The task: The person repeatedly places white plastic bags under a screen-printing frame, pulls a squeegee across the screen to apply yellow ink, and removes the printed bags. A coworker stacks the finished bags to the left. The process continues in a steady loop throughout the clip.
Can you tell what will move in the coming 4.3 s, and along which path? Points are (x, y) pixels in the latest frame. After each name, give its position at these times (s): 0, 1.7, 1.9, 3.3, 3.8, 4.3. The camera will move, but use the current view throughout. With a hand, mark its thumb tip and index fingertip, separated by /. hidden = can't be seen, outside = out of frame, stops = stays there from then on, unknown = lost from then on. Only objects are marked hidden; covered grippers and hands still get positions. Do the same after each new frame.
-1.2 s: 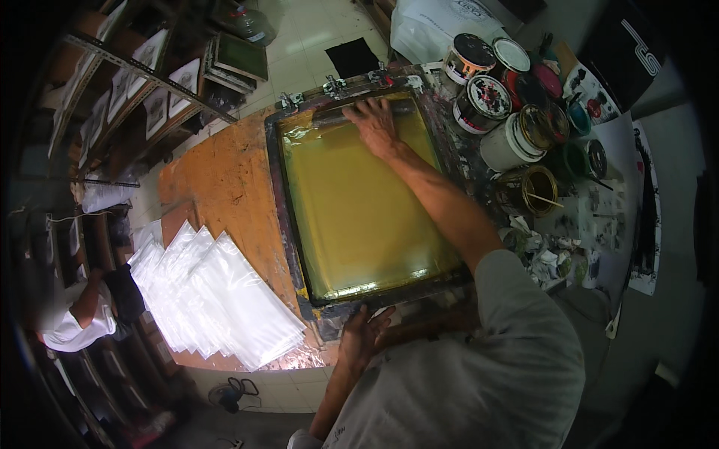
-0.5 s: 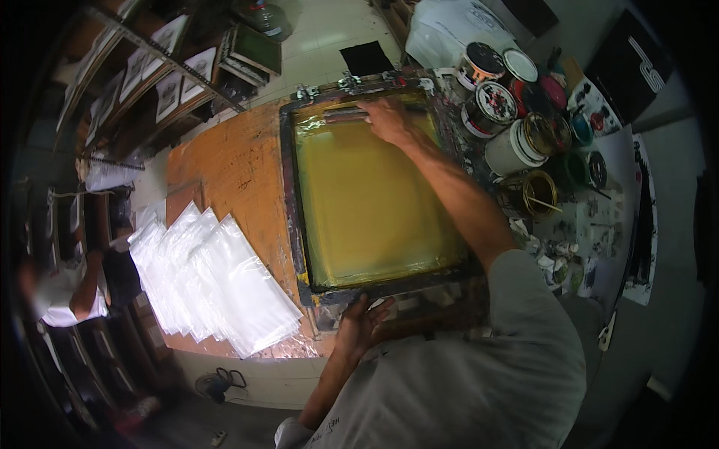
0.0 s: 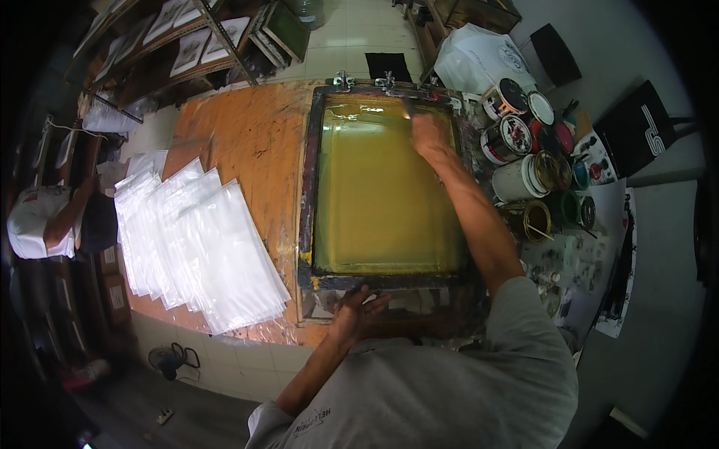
wooden squeegee: (413, 116) (420, 171) (430, 96) hidden (424, 184) (395, 243)
screen-printing frame: (389, 191) (378, 181) (383, 136) hidden (418, 205) (388, 193)
white plastic bag: (238, 258) (238, 258) (231, 260) (384, 195) (398, 237) hidden
left hand: (364, 286)/(372, 285) (361, 281)/(370, 240) (266, 269)/(253, 253) (407, 255)/(401, 231) (400, 274)/(380, 238) (354, 275)/(353, 268)
right hand: (416, 128)/(417, 123) (424, 175)/(449, 146) (437, 103)/(464, 79) unknown

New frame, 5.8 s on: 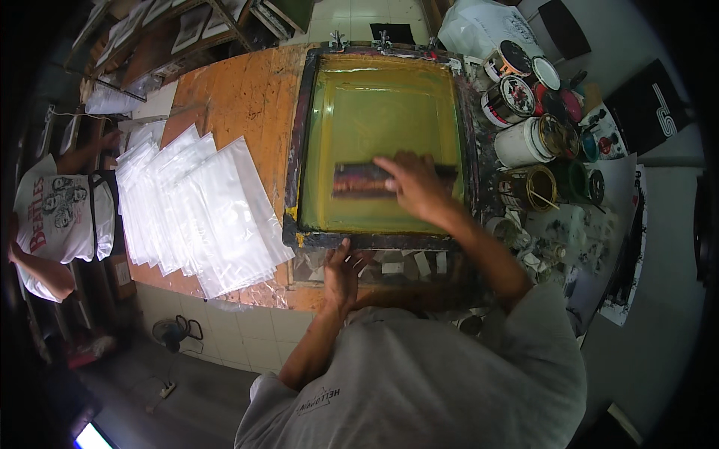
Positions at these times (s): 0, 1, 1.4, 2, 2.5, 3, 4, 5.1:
wooden squeegee: (394, 181) hidden hidden hidden hidden hidden (403, 112) (374, 76)
screen-printing frame: (383, 144) (394, 55) (399, 5) (371, 45) hidden hidden (380, 148) (379, 147)
white plastic bag: hidden (383, 143) (187, 187) (155, 130) stops
white plastic bag: (236, 219) (236, 219) (236, 219) (359, 146) (378, 146) (381, 155) hidden hidden
left hand: (346, 243)/(345, 245) (351, 114)/(355, 107) (169, 186)/(160, 183) (404, 176)/(400, 153) (396, 205)/(389, 180) (398, 219)/(394, 194) (346, 243)/(352, 243) (352, 254)/(350, 252)

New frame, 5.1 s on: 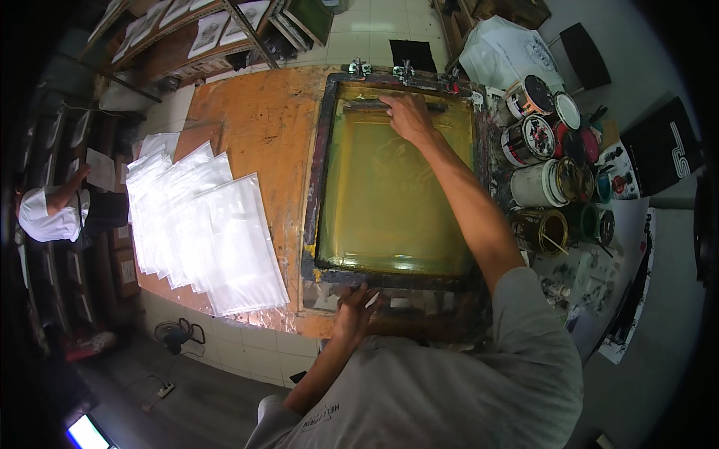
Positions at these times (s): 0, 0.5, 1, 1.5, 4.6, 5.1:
wooden squeegee: (394, 107) (401, 261) (401, 247) (403, 128) hidden hidden
white plastic bag: (238, 245) (238, 245) (238, 245) (238, 245) (388, 182) (395, 185)
left hand: (363, 288)/(361, 285) (366, 280)/(369, 274) (360, 271)/(366, 262) (356, 280)/(361, 278) (428, 212)/(427, 187) (408, 247)/(403, 222)
right hand: (392, 115)/(382, 100) (403, 268)/(390, 251) (400, 246)/(388, 224) (399, 136)/(390, 107) unknown

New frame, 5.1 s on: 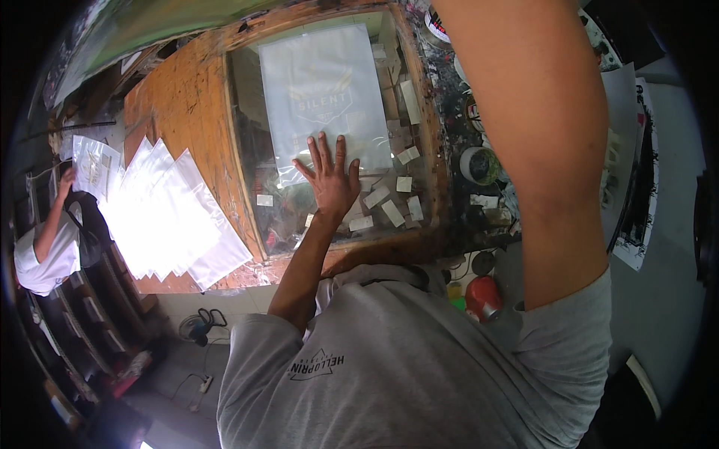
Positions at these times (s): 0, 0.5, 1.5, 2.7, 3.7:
wooden squeegee: hidden hidden (336, 156) (321, 157) hidden
screen-printing frame: hidden (208, 18) (323, 101) (298, 99) hidden
white plastic bag: (324, 103) (316, 118) hidden hidden (167, 135)
left hand: (355, 163)/(340, 138) (360, 166)/(350, 141) (307, 207)/(316, 199) (286, 216)/(290, 213) (193, 122)/(193, 118)

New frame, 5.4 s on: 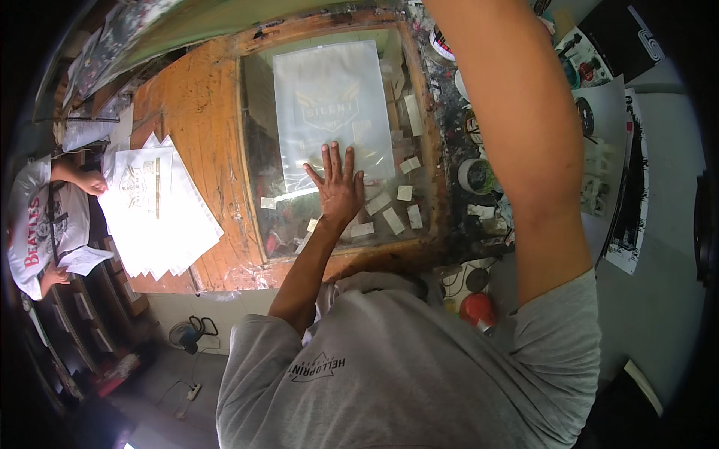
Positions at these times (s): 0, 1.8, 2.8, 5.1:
wooden squeegee: hidden (344, 180) (326, 38) hidden
screen-printing frame: (213, 20) (330, 116) (330, 109) outside
white plastic bag: (333, 114) hidden hidden (137, 190)
left hand: (360, 174)/(349, 148) (317, 213)/(322, 206) (312, 219)/(317, 219) (231, 237)/(211, 232)
right hand: outside (348, 188)/(328, 167) (324, 46)/(309, 24) unknown

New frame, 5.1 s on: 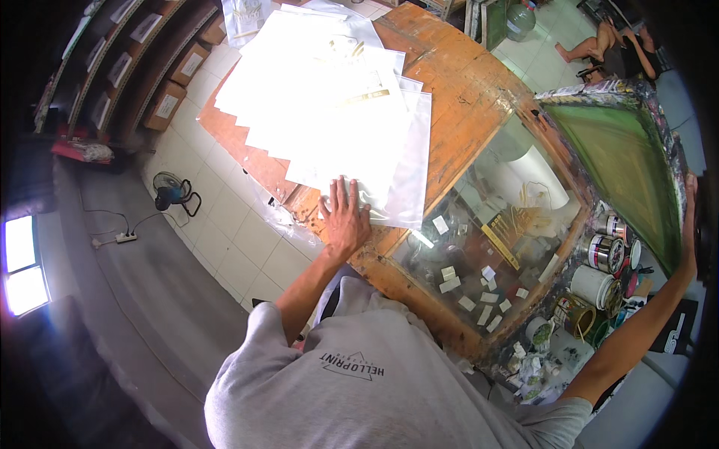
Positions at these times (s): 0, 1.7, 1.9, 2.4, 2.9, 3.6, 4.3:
wooden squeegee: hidden hidden hidden (509, 259) (515, 230) (562, 183) (630, 243)
screen-printing frame: (621, 163) (612, 184) (628, 224) (529, 219) (526, 213) (523, 214) (608, 238)
white plastic bag: (388, 163) (514, 215) (532, 231) hidden hidden hidden (568, 265)
left hand: (365, 202)/(352, 177) (493, 269)/(505, 249) (505, 273)/(516, 251) (465, 259)/(457, 252) (458, 258)/(451, 259) (457, 263)/(451, 263) (557, 217)/(571, 211)
right hand: (690, 185)/(690, 175) (673, 183)/(669, 174) (662, 204)/(655, 200) (501, 258)/(516, 237) (505, 232)/(520, 209) (558, 185)/(567, 166) (622, 236)/(640, 216)

